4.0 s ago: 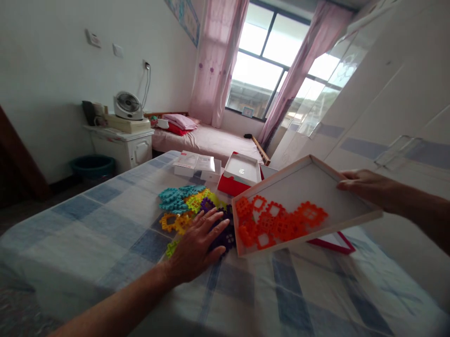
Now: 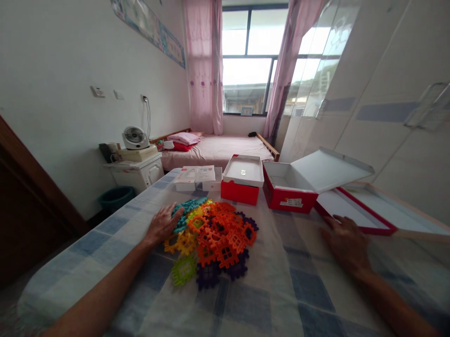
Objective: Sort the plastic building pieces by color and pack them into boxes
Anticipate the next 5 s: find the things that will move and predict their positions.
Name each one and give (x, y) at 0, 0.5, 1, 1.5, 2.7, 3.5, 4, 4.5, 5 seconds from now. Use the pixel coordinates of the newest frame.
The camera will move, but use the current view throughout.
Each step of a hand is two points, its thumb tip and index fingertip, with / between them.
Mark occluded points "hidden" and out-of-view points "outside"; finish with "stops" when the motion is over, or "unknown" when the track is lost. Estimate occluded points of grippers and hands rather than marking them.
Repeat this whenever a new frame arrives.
pile of multicolored building pieces: (210, 239) (215, 241) (222, 241) (220, 244) (223, 250) (233, 248) (232, 252) (247, 247) (256, 250)
left hand: (182, 209)/(177, 205) (225, 216)/(223, 204) (214, 204)/(215, 200) (213, 209)/(204, 202) (219, 198)/(219, 194) (257, 211)/(259, 208) (195, 270)/(191, 229) (246, 298)/(241, 234) (229, 225)/(227, 208)
right hand: (323, 225)/(325, 218) (303, 232)/(298, 223) (287, 233)/(283, 221) (283, 236)/(277, 222) (296, 225)/(291, 219) (297, 226)/(289, 221) (294, 228)/(288, 223) (292, 234)/(283, 226) (304, 226)/(298, 219)

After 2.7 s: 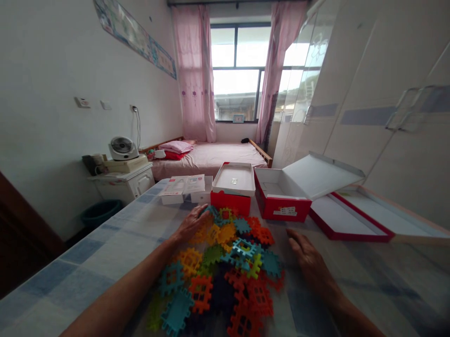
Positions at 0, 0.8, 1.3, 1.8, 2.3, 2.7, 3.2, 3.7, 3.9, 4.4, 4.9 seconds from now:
pile of multicolored building pieces: (214, 271) (225, 270) (225, 275) (241, 267) (250, 270) (252, 271) (250, 271) (254, 276) (259, 280) (261, 267) (261, 271)
left hand: (209, 212)/(209, 207) (248, 226)/(251, 221) (178, 305)/(174, 252) outside/(231, 254) (217, 245)/(215, 223) (224, 230)/(221, 218) (171, 227)/(168, 218) (241, 222)/(242, 216) (248, 245)/(246, 221) outside/(304, 296) (228, 252)/(224, 235)
right hand: (292, 239)/(286, 231) (293, 240)/(284, 234) (290, 243)/(283, 236) (288, 250)/(278, 240) (301, 239)/(293, 231) (301, 241)/(295, 235) (335, 259)/(332, 248) stops

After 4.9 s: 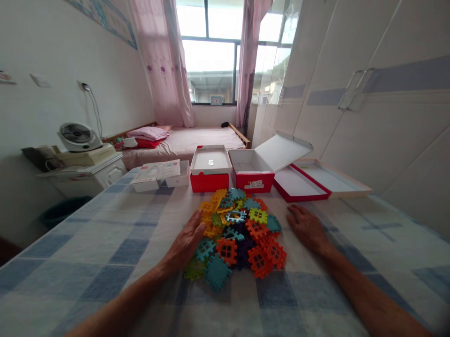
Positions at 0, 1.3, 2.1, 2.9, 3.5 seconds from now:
bunch of orange building pieces: (267, 256) (267, 256) (262, 259) (263, 271) (260, 240)
left hand: (202, 222)/(199, 210) (188, 210)/(186, 202) stops
right hand: (289, 215)/(288, 208) (278, 244)/(274, 235) (262, 257)/(265, 255) (268, 265)/(271, 262) (263, 239)/(264, 238)

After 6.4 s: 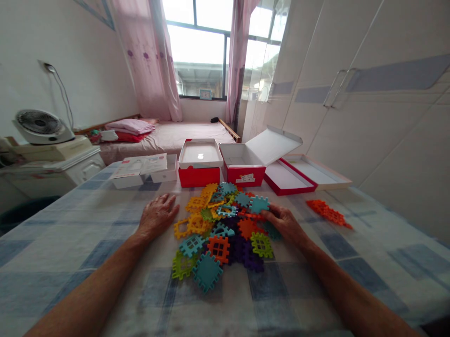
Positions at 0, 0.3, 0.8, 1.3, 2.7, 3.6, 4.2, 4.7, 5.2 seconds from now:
bunch of orange building pieces: (250, 225) (250, 225) (249, 223) (259, 220) (254, 230) (305, 205) stops
teal square building piece: (243, 199) (243, 199) (243, 199) (243, 199) (243, 199) (243, 199) (243, 199) (247, 203) (249, 213)
right hand: (263, 212)/(258, 213) (262, 209)/(258, 214) (249, 228)/(253, 218) (265, 207)/(267, 206) (257, 235)/(252, 228) (315, 201)/(320, 198) (269, 198)/(263, 194) (246, 210)/(244, 195) (256, 220)/(247, 204)

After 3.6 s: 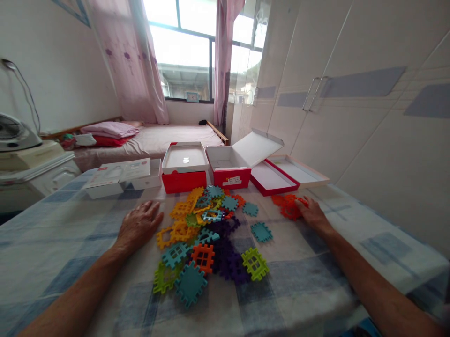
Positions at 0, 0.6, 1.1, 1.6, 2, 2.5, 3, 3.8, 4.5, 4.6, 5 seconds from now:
small bunch of orange building pieces: (238, 200) (238, 200) (238, 200) (238, 200) (236, 202) (231, 209) (237, 206) (231, 211) (279, 205) (270, 205) (270, 205)
teal square building piece: (230, 203) (230, 203) (232, 206) (232, 217) (230, 234) stops
left hand: (160, 213)/(158, 204) (160, 213)/(159, 204) (160, 213)/(159, 205) (160, 213)/(159, 204) (160, 213)/(159, 204) (160, 213)/(160, 205) (182, 199)/(184, 196) (188, 209)/(190, 204) stops
right hand: (297, 200)/(302, 196) (254, 200)/(249, 196) (233, 213)/(230, 198) (242, 223)/(232, 207) (237, 205)/(236, 196) (237, 213)/(227, 201) (245, 194)/(241, 201) (231, 211)/(231, 210) (277, 192)/(275, 188) (266, 192)/(263, 188) (222, 223)/(225, 219)

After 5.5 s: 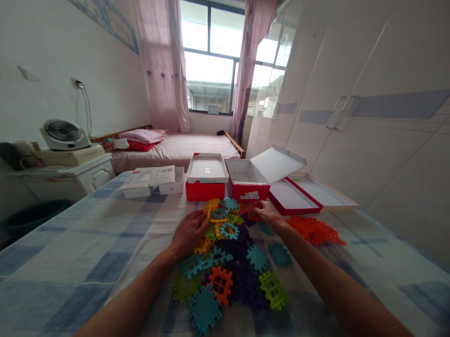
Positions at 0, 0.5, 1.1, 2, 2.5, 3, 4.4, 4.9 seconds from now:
orange building piece: (247, 211) (244, 212) (296, 212) (297, 224) stops
orange building piece: hidden hidden hidden hidden hidden (221, 205) (238, 207) (236, 211)
teal window building piece: (229, 230) (229, 230) (229, 230) (246, 220) hidden hidden hidden hidden
right hand: (251, 209)/(251, 209) (239, 210)/(241, 207) (293, 212)/(295, 211) (249, 227)/(245, 226) (225, 245)/(223, 227) (236, 216)/(230, 205) (244, 202)/(246, 199) (237, 209)/(240, 211)

